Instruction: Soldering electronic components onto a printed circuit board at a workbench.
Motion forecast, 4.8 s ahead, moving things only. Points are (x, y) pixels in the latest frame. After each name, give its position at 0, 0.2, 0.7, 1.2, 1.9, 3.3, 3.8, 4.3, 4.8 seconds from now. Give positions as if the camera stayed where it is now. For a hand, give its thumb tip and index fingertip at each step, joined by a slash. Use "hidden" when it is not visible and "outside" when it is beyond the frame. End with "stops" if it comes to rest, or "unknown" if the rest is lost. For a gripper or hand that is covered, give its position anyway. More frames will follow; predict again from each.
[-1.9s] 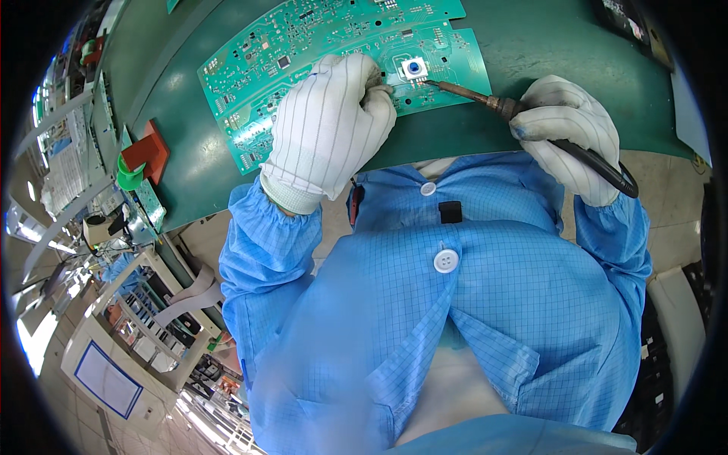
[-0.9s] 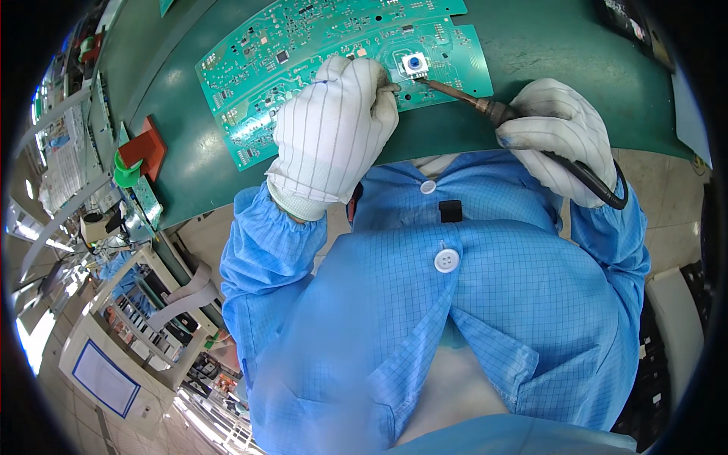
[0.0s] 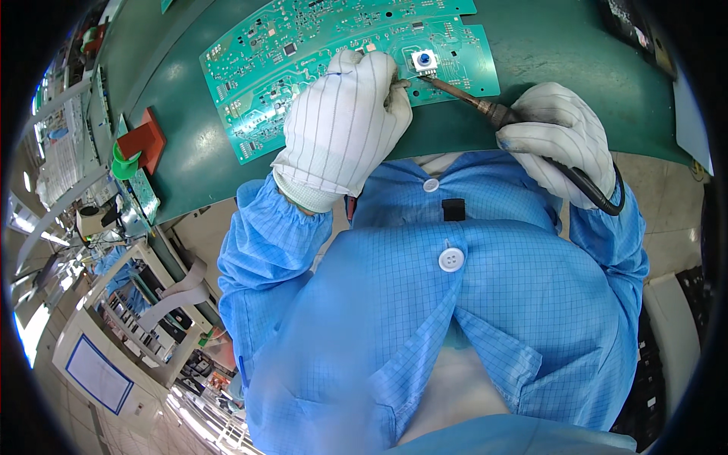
soldering iron: (518, 125) (522, 126) (529, 126) (533, 125) (561, 113) (607, 45) (585, 28) (576, 16) (555, 8)
green circuit board: (345, 63) (345, 63) (345, 63) (345, 63) (345, 63) (345, 63) (354, 28) (343, 36) (337, 39)
thin solder wire: (408, 78) (411, 79) (415, 78) (414, 77) (415, 74) (248, 66) hidden hidden hidden
left hand: (389, 85)/(378, 79) (390, 87)/(381, 80) (398, 92)/(384, 83) (395, 85)/(382, 81) (394, 81)/(383, 77) (250, 90)/(258, 86) (233, 28)/(229, 38) (237, 40)/(232, 38) (235, 50)/(231, 44)
right hand: (514, 150)/(502, 136) (517, 152)/(506, 137) (523, 151)/(513, 135) (527, 148)/(519, 133) (557, 137)/(558, 119) (600, 53)/(605, 37) (597, 44)/(601, 29) (584, 33)/(588, 21) (572, 30)/(571, 11)

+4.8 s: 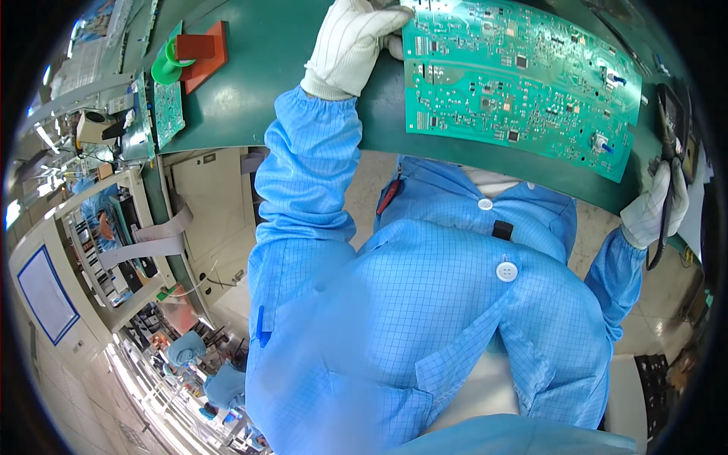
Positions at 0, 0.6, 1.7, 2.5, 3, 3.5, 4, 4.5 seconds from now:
soldering iron: (671, 168) (665, 151) hidden hidden hidden hidden hidden hidden
green circuit board: (521, 82) (512, 73) (522, 75) (525, 75) (558, 103) (545, 110) (547, 122) (549, 122)
left hand: (400, 14)/(394, 4) (390, 24)/(372, 9) (373, 15)/(353, 9) (375, 10)/(343, 7) (410, 60)/(373, 42) (432, 37)/(421, 16) (423, 42)/(413, 13) (432, 47)/(408, 12)

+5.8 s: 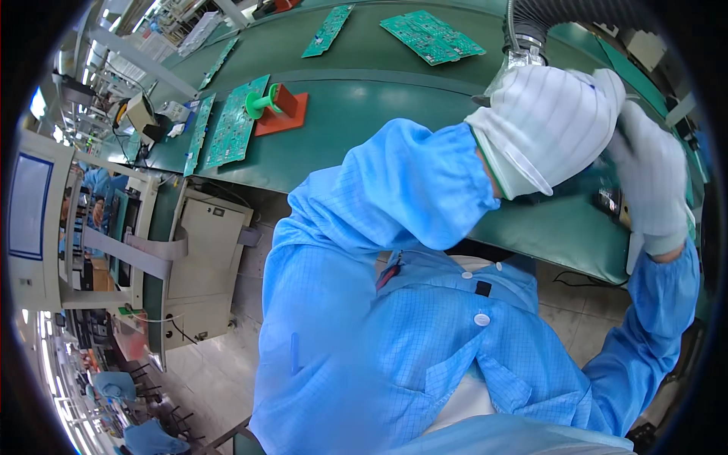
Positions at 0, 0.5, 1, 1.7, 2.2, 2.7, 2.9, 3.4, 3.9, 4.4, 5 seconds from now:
green circuit board: hidden (651, 123) (584, 89) (584, 89) (584, 89) (584, 89) (584, 89) (584, 89) hidden hidden hidden
green circuit board: hidden (381, 6) (506, 60) stops
green double circuit board panel: (432, 36) (432, 36) (407, 35) (382, 41) (381, 168) (483, 185) (498, 186) stops
rotary encoder with blue shaft: hidden hidden hidden hidden hidden (694, 250) (659, 246) (571, 211) (569, 182) (559, 172) (560, 172)
rotary encoder with blue shaft: hidden hidden hidden hidden hidden hidden (648, 233) (530, 206) (525, 200) (533, 190) (536, 199)
left hand: (585, 116)/(580, 89) outside (445, 57)/(443, 53) (346, 66)/(344, 55) (337, 204)/(317, 198) (418, 168)/(423, 174) (438, 178)/(445, 177) (536, 227)/(531, 194) (529, 210)/(529, 186) (533, 209)/(526, 173) (536, 210)/(536, 194)
right hand: (601, 129)/(615, 123) (684, 140)/(685, 118) (582, 102)/(582, 107) (681, 273)/(682, 276) (679, 273)/(680, 272) (688, 257)/(687, 253) (658, 248)/(645, 236) (551, 207)/(537, 211) (556, 192)/(554, 178) (544, 176)/(545, 169) (543, 176)/(545, 167)

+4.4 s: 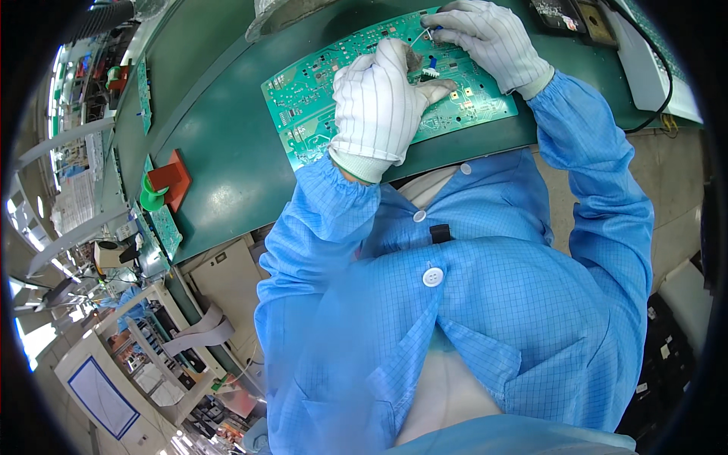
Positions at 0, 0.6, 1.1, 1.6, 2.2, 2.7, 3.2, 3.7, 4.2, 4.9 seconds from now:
soldering iron: (614, 6) hidden hidden hidden hidden hidden hidden hidden hidden (529, 101)
rotary encoder with blue shaft: (430, 69) (433, 86) (453, 90) (457, 93) (457, 89) (456, 89) (457, 91) (459, 102) (470, 103) (470, 103)
thin solder wire: (420, 38) (446, 54) (469, 71) (472, 79) (473, 78) (470, 74) (470, 80) (462, 78) hidden hidden
left hand: (447, 93)/(401, 58) (443, 99)/(426, 82) (450, 92)/(448, 78) (453, 100)/(454, 85) (449, 97)/(454, 82) (446, 95)/(450, 79) (452, 92)/(450, 81) (453, 101)/(444, 93) (386, 94)/(388, 93) (412, 6)/(397, 7)
right hand: (435, 42)/(432, 30) (432, 43)/(429, 28) (427, 40)/(431, 25) (426, 39)/(428, 24) (426, 38)/(431, 25) (425, 38)/(430, 23) (425, 38)/(429, 23) (498, 2)/outside unknown

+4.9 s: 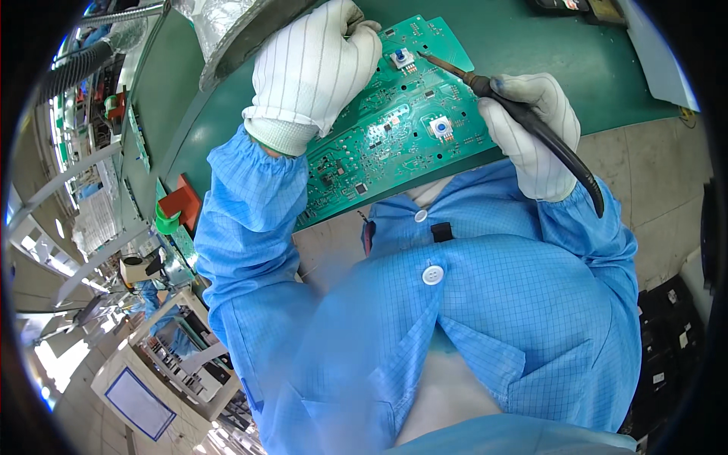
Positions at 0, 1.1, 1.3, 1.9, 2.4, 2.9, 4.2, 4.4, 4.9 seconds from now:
soldering iron: (518, 110) (515, 101) (516, 100) (517, 98) (519, 95) (519, 95) (540, 89) (508, 97) (509, 102)
thin solder wire: hidden hidden hidden hidden hidden (389, 22) (434, 69) (443, 79) (434, 96)
left hand: (368, 24)/(353, 28) (389, 20)/(374, 16) (396, 20)/(381, 18) (403, 26)/(385, 23) (402, 33)/(389, 26) (402, 48)/(383, 42) (396, 70)/(409, 69) (416, 108)/(427, 87) (400, 131)/(406, 109)
right hand: (483, 104)/(496, 82) (479, 100)/(489, 77) (481, 99)/(490, 76) (485, 96)/(491, 73) (484, 93)/(493, 70) (484, 93)/(492, 70) (504, 86)/(493, 54) (464, 95)/(453, 55) (472, 95)/(458, 73)

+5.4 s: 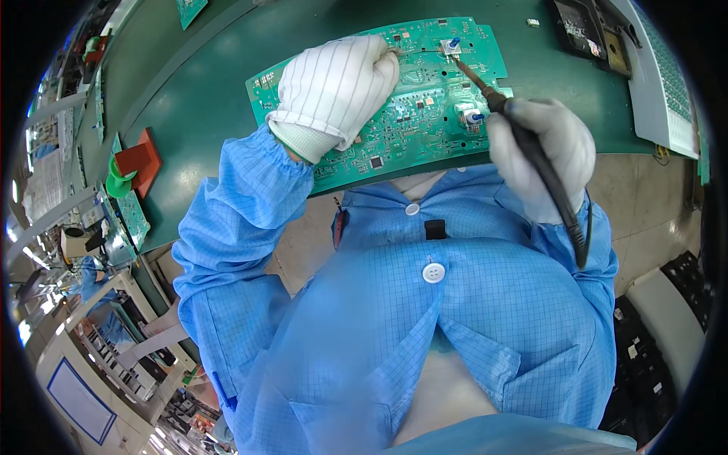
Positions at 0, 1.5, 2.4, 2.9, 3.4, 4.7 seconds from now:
soldering iron: (521, 134) (486, 135) (494, 138) (480, 149) (502, 158) (523, 123)
thin solder wire: (412, 52) (430, 54) (444, 54) (451, 33) (457, 15) (474, 113)
left hand: (389, 60)/(371, 62) (409, 62)/(392, 61) (423, 66)/(407, 61) (477, 34)/(419, 22) (451, 49)/(463, 41) (462, 131)/(447, 120)
right hand: (494, 117)/(513, 103) (461, 110)/(465, 96) (471, 112)/(474, 101) (469, 127)/(467, 110) (490, 135)/(496, 127) (490, 121)/(489, 95)

